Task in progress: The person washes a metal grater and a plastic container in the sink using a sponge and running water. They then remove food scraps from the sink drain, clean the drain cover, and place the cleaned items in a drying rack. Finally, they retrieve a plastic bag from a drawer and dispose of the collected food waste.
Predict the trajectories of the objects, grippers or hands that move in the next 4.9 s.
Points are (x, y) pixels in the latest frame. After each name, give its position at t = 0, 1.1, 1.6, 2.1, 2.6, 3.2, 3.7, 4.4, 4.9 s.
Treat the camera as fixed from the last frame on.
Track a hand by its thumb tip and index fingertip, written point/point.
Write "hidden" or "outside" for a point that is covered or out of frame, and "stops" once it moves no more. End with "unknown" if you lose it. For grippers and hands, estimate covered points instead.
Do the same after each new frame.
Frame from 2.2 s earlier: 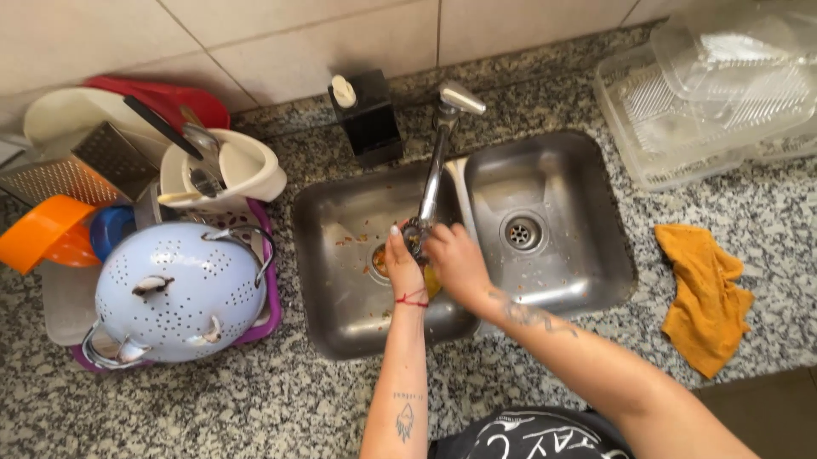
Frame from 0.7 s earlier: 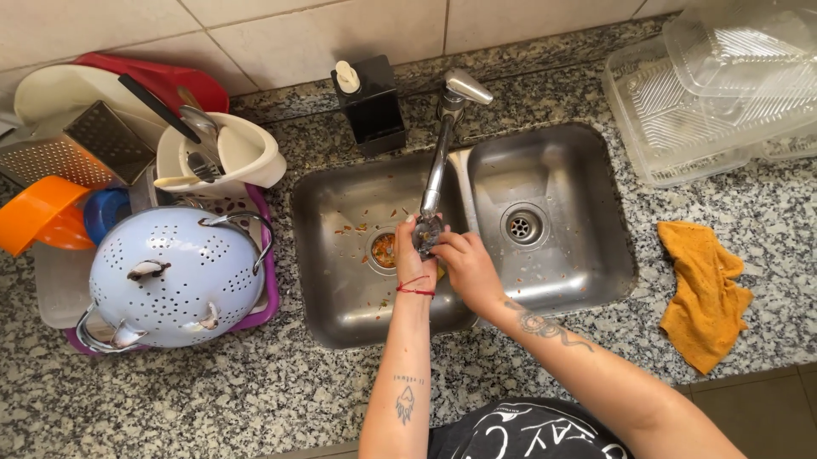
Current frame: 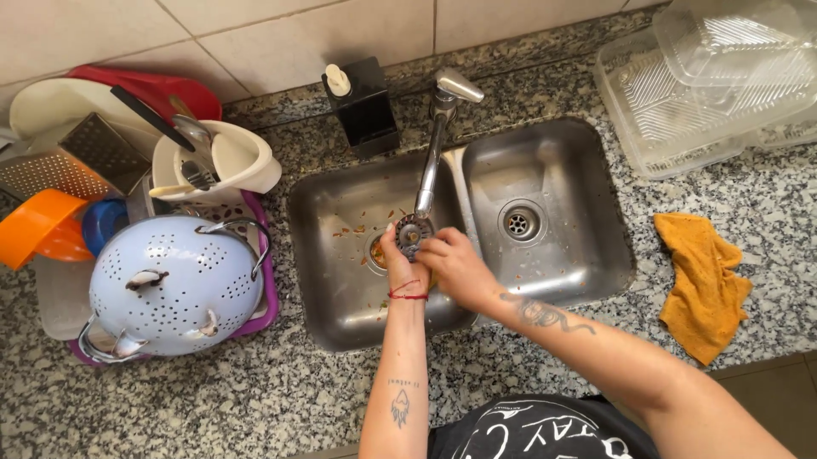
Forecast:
round metal sink strainer: (412, 235) (399, 237) (414, 243) (420, 235) (411, 248) (411, 242) (419, 231) (421, 224) (497, 215)
left hand: (395, 227)/(403, 225) (371, 227)/(385, 218) (392, 229)/(405, 223) (403, 221)/(400, 226) (392, 225)/(399, 226) (406, 229)/(417, 227) (414, 215)/(406, 210) (414, 239)/(398, 210) (469, 240)/(455, 211)
right hand: (428, 260)/(416, 261) (456, 253)/(432, 242) (432, 248)/(426, 234) (426, 255)/(428, 257) (415, 260)/(421, 259) (417, 250)/(418, 248) (441, 253)/(442, 253) (429, 225)/(427, 205) (513, 205)/(515, 201)

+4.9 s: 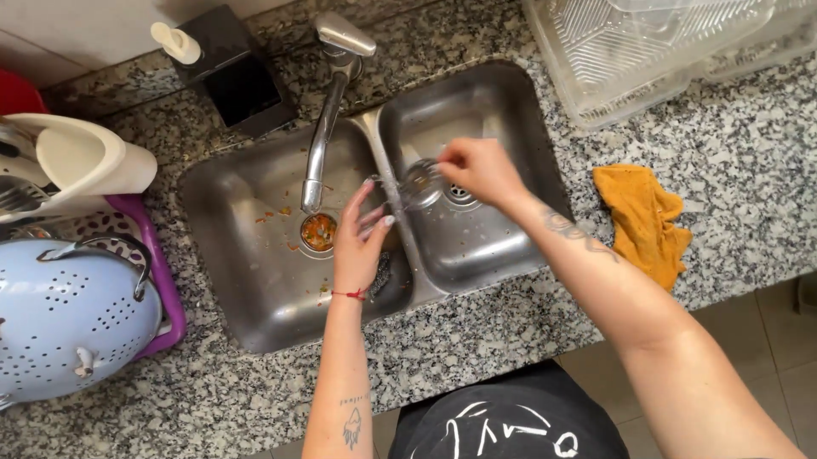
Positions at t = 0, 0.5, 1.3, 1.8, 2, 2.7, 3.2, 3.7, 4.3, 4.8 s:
round metal sink strainer: (423, 184) (473, 179) (390, 260) (391, 266) (392, 267) (352, 205) (294, 240) (474, 183) (463, 183) (474, 181)
left hand: (386, 220)/(367, 187) (361, 280)/(356, 268) (378, 257)/(375, 237) (377, 262)/(380, 242) (378, 263)/(381, 245) (336, 208)/(329, 192) (283, 246)/(269, 225) (367, 260)/(358, 241) (373, 275)/(358, 254) (406, 292)/(393, 283)
right hand: (440, 170)/(442, 165) (496, 177)/(494, 178) (466, 184)/(466, 187) (467, 193)/(461, 186) (468, 192)/(462, 184) (378, 181)/(365, 176) (322, 213)/(322, 213) (494, 175)/(494, 172) (479, 178)/(484, 174) (481, 236)/(476, 231)

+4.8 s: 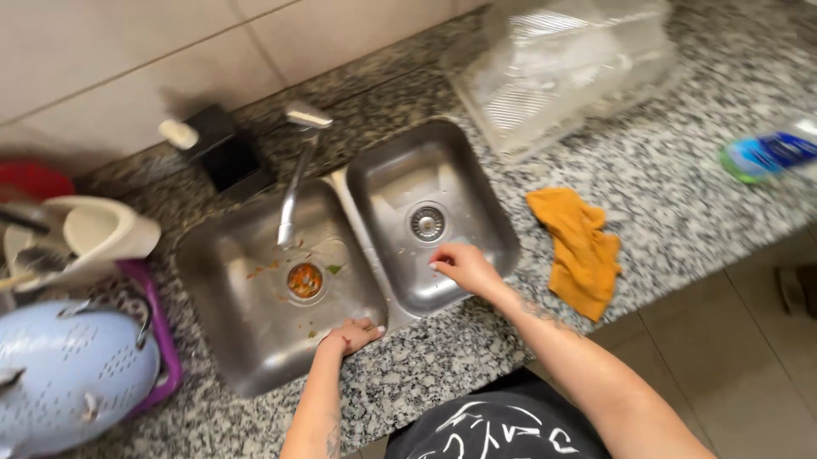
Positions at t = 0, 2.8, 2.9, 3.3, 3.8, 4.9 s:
translucent rectangular plastic container: hidden hidden hidden (410, 377) (177, 395) (303, 279)
yellow and green sponge: (337, 294) (337, 294) (337, 294) (334, 301) (331, 310) (287, 300)
left hand: (384, 331)/(373, 326) (607, 312)/(579, 269) (536, 334)/(510, 294) (303, 390)/(306, 346) (134, 432)/(79, 423) (235, 316)/(223, 297)

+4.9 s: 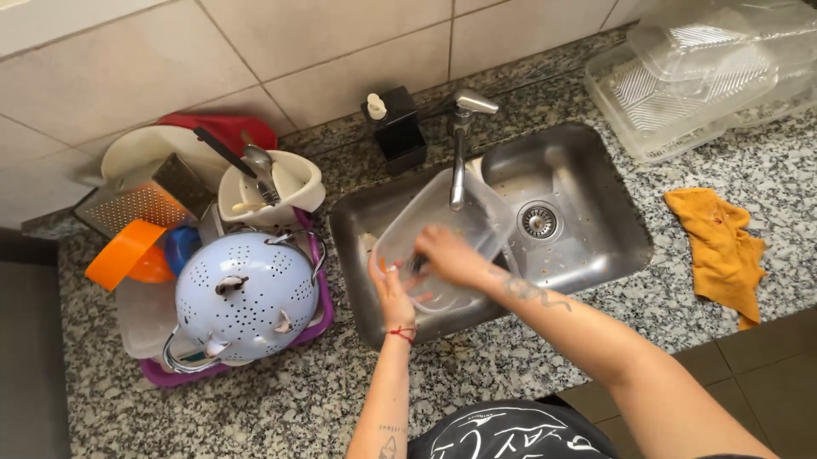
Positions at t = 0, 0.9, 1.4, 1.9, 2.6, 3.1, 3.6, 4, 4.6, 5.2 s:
translucent rectangular plastic container: (443, 240) (440, 248) (418, 248) (420, 247) (413, 257) (407, 238) (427, 242) (436, 245) (396, 234) (463, 242)
yellow and green sponge: (419, 261) (443, 195) (386, 260) (404, 232) (436, 213) (412, 235) (382, 263) (400, 251) (438, 225) (438, 225)
left hand: (384, 264)/(370, 249) (390, 270)/(371, 255) (368, 273)/(349, 253) (369, 275)/(353, 257) (362, 267)/(348, 238) (356, 251)/(343, 235) (367, 262)/(357, 249) (372, 250)/(368, 238) (345, 245)/(331, 232) (439, 307)/(427, 275)
right hand: (429, 267)/(424, 249) (436, 210)/(441, 189) (406, 261)/(397, 251) (410, 249)/(406, 237) (446, 218)/(442, 220) (382, 288)/(391, 292) (402, 265)/(395, 255) (383, 271)/(380, 268) (450, 218)/(459, 212) (522, 222)/(519, 200)

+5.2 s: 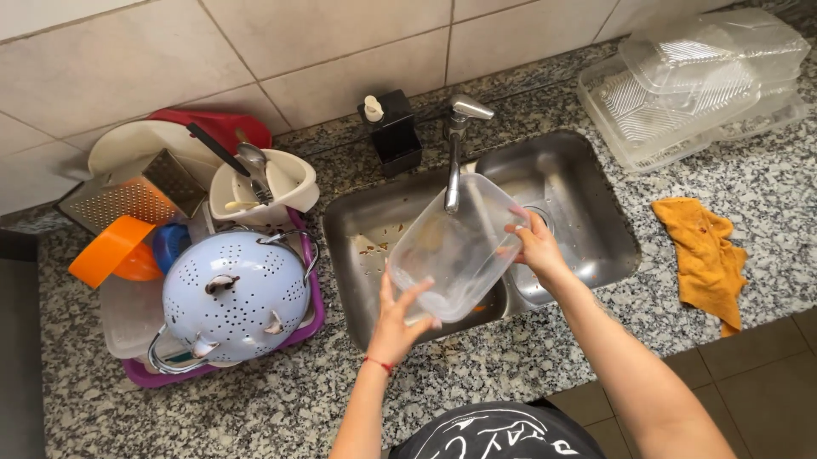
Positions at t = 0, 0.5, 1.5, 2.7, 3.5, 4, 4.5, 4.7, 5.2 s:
translucent rectangular plastic container: (457, 247) (409, 265) (464, 232) (456, 248) (464, 227) (415, 232) (417, 239) (407, 236) (408, 254)
left hand: (432, 312)/(421, 280) (409, 294)/(401, 305) (457, 213)/(441, 192) (381, 231)/(402, 248) (381, 221)/(401, 236) (359, 267)/(377, 277) (372, 280)/(391, 288) (376, 282)/(382, 291) (380, 259)/(362, 278)
right hand: (516, 229)/(513, 207) (449, 217)/(426, 221) (529, 216)/(513, 233) (493, 190)/(495, 204) (404, 238)/(400, 204) (426, 217)/(437, 182) (443, 203)/(463, 182) (459, 208)/(456, 199) (457, 205)/(455, 216)

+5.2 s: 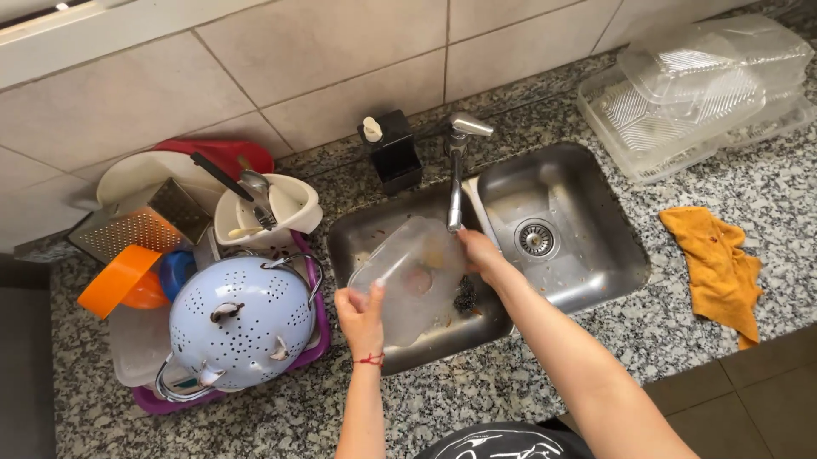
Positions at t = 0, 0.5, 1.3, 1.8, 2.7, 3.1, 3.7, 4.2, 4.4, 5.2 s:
translucent rectangular plastic container: (408, 278) (392, 290) (447, 259) (499, 255) (521, 256) (433, 256) (410, 288) (455, 277) (462, 279) (411, 288)
left hand: (380, 284)/(363, 303) (404, 308)/(371, 320) (439, 325)/(439, 301) (424, 274)/(446, 262) (466, 261)/(456, 243) (387, 283)/(365, 233) (346, 303)/(336, 295) (353, 350)/(343, 320) (336, 383)/(340, 357) (102, 403)/(97, 385)
right hand: (458, 224)/(456, 233) (418, 196)/(423, 218) (483, 243)/(469, 205) (562, 246)/(553, 214) (578, 270)/(584, 229) (480, 271)/(487, 238) (481, 280)/(465, 265) (525, 282)/(518, 303) (533, 291)/(523, 308) (457, 358)/(440, 366)

